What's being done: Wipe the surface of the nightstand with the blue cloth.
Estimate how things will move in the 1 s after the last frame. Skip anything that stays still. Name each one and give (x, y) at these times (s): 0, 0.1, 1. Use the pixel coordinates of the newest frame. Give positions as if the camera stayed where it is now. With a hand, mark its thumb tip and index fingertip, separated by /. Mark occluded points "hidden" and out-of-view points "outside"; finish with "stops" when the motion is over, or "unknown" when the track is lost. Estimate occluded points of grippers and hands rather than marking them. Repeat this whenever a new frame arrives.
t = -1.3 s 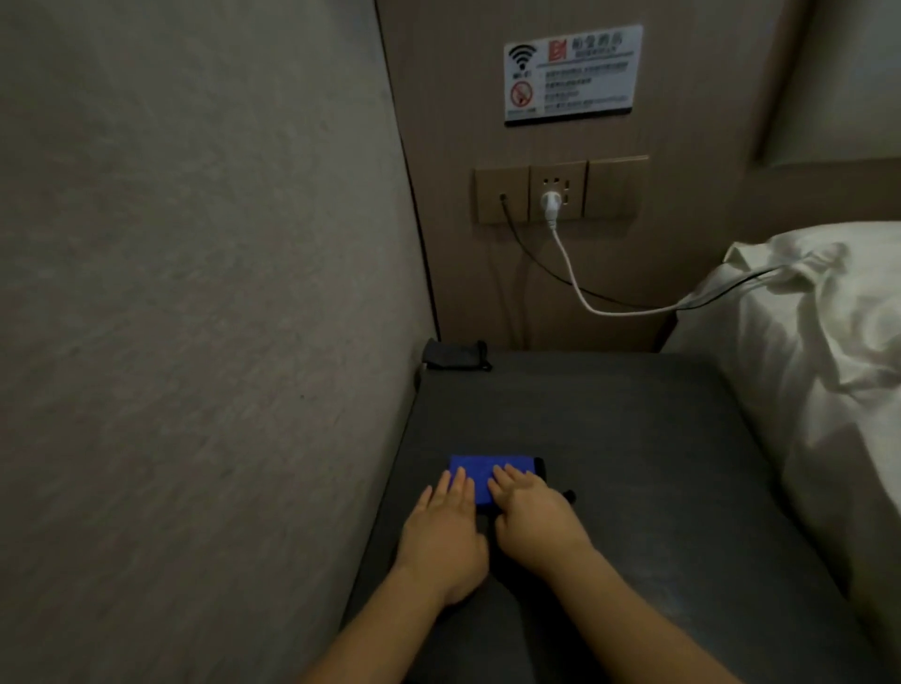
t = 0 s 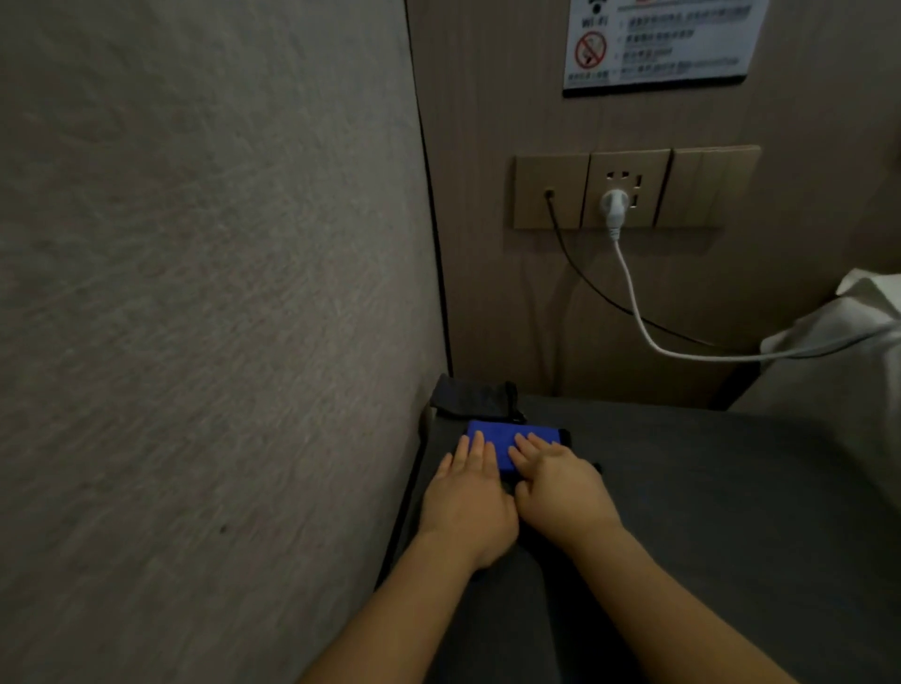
blue cloth: (514, 444) (498, 441) (476, 436)
left hand: (507, 481)/(488, 429) (489, 476)/(471, 427) (467, 479)/(451, 423)
right hand: (514, 470)/(506, 429) (499, 470)/(489, 426) (490, 479)/(469, 422)

